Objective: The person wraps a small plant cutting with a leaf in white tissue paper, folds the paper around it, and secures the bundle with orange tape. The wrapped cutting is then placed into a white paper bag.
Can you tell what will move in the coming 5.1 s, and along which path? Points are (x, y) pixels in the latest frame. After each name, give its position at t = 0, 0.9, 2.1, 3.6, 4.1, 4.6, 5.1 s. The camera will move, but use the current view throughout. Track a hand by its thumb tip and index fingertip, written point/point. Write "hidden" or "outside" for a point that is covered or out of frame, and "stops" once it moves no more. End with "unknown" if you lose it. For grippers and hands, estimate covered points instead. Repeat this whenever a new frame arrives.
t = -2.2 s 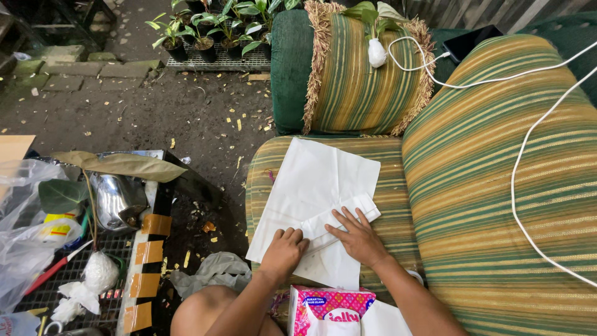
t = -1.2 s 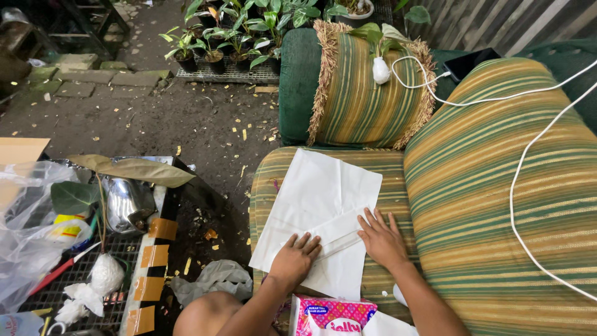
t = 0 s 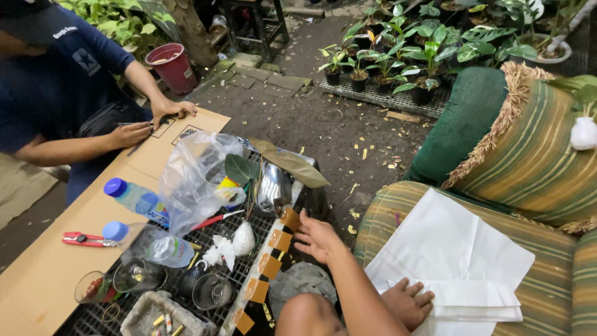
orange tape piece: (290, 219) (298, 218) (447, 302) (456, 304) stops
right hand: (303, 213)/(297, 219) (303, 221)/(306, 222) (458, 302)/(458, 302) (451, 301)/(480, 296) (476, 298)/(488, 295) (463, 325)/(472, 297) (469, 321)/(473, 298)

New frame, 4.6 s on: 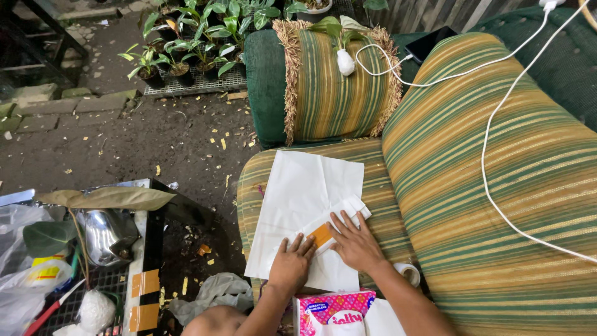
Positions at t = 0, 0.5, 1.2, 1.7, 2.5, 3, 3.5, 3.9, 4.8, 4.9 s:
folded white paper bundle: (328, 226) (327, 226) (338, 215) (339, 213) stops
orange tape piece: (321, 235) (321, 235) (338, 215) stops
left hand: (304, 262)/(313, 244) (304, 261)/(311, 244) (303, 256)/(298, 233) (305, 248)/(303, 231) (308, 251)/(309, 238) (307, 252)/(310, 237) (304, 252)/(309, 239) (305, 251)/(311, 240) (308, 244)/(308, 239) (307, 244)/(308, 239)
right hand: (330, 248)/(327, 223) (333, 243)/(329, 223) (353, 219)/(346, 203) (316, 254)/(315, 243) (318, 252)/(315, 240) (318, 251)/(315, 239) (318, 251)/(315, 246) (317, 248)/(317, 246) (325, 239)/(329, 237) (324, 238)/(332, 235)

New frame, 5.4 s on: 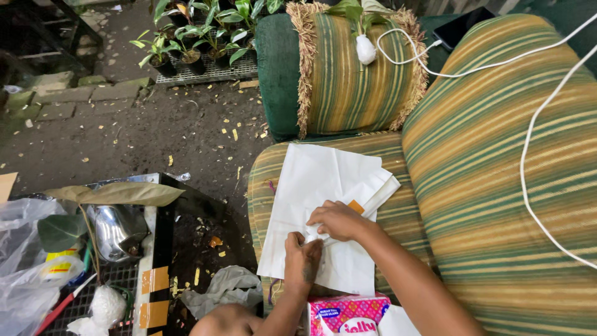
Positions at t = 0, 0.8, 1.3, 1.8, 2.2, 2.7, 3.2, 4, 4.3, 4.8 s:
orange tape piece: (355, 207) (355, 203) (358, 205) hidden hidden hidden (350, 223) hidden hidden hidden
left hand: (319, 249)/(320, 241) (319, 248)/(320, 242) (319, 247)/(320, 241) (318, 248)/(320, 242) (318, 248)/(320, 241) (318, 249)/(319, 236) (320, 249)/(319, 235) (318, 247)/(314, 237) (319, 248)/(310, 231) (319, 248)/(305, 231)
right hand: (319, 233)/(311, 225) (318, 234)/(313, 231) (324, 230)/(318, 236) (327, 224)/(321, 226) (329, 226)/(331, 226) (319, 219)/(321, 218) (326, 224)/(328, 222) (327, 220)/(321, 218) (323, 225)/(319, 224) (323, 224)/(317, 223)

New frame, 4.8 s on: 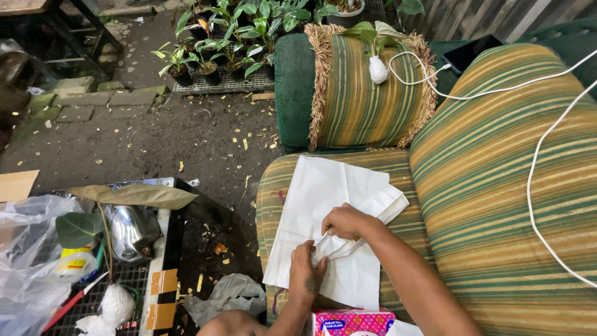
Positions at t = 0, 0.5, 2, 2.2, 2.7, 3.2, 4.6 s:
orange tape piece: hidden (362, 217) (360, 219) (360, 219) (357, 227) (354, 235) (351, 232)
left hand: (325, 259)/(312, 241) (325, 259)/(311, 242) (323, 258)/(322, 251) (323, 258)/(322, 251) (323, 258)/(321, 248) (324, 260)/(323, 252) (321, 263)/(320, 261)
right hand: (330, 235)/(324, 234) (324, 246)/(318, 242) (322, 247)/(320, 248) (328, 243)/(322, 249) (328, 239)/(325, 239) (326, 234)/(327, 231) (199, 271)/(205, 259)

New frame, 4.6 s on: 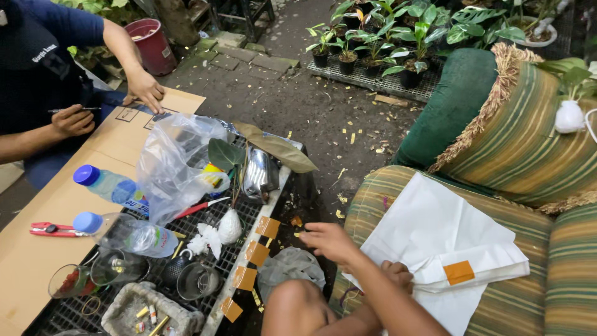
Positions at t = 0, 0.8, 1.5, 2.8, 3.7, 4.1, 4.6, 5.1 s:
folded white paper bundle: (466, 269) (468, 264) (478, 277) (472, 273) stops
orange tape piece: (458, 273) (462, 268) (470, 278) (466, 274) stops
orange tape piece: (268, 227) (266, 231) (426, 278) (415, 283) stops
left hand: (409, 286)/(408, 284) (414, 282)/(414, 275) (420, 290)/(415, 269) (412, 292)/(419, 275) stops
right hand: (302, 235)/(306, 227) (274, 230)/(276, 230) (438, 290)/(435, 288) (421, 286)/(417, 289) (418, 287)/(413, 289) (418, 285)/(413, 288) (416, 283)/(413, 292) (416, 285)/(409, 288)

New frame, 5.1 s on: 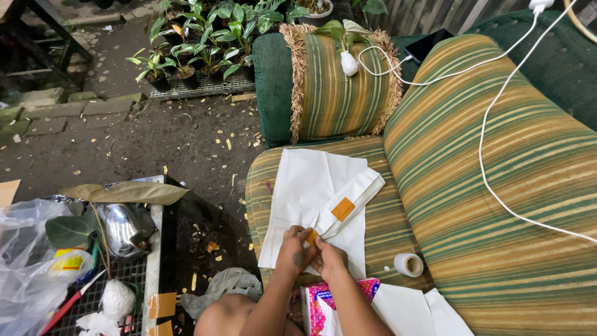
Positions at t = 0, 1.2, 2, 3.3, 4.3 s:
folded white paper bundle: (345, 207) (298, 133) (325, 122) (356, 232) (327, 172)
orange tape piece: (342, 209) (300, 131) (335, 129) hidden hidden
orange tape piece: (312, 237) (318, 213) (353, 212) hidden hidden
left hand: (313, 248)/(311, 229) (302, 214)/(308, 201) (355, 223)/(341, 206) (382, 272)/(385, 254) (339, 245)/(336, 229)
right hand: (318, 237)/(315, 242) (333, 202)/(323, 206) (370, 213)/(359, 201) (344, 259)/(339, 246) (328, 242)/(346, 218)

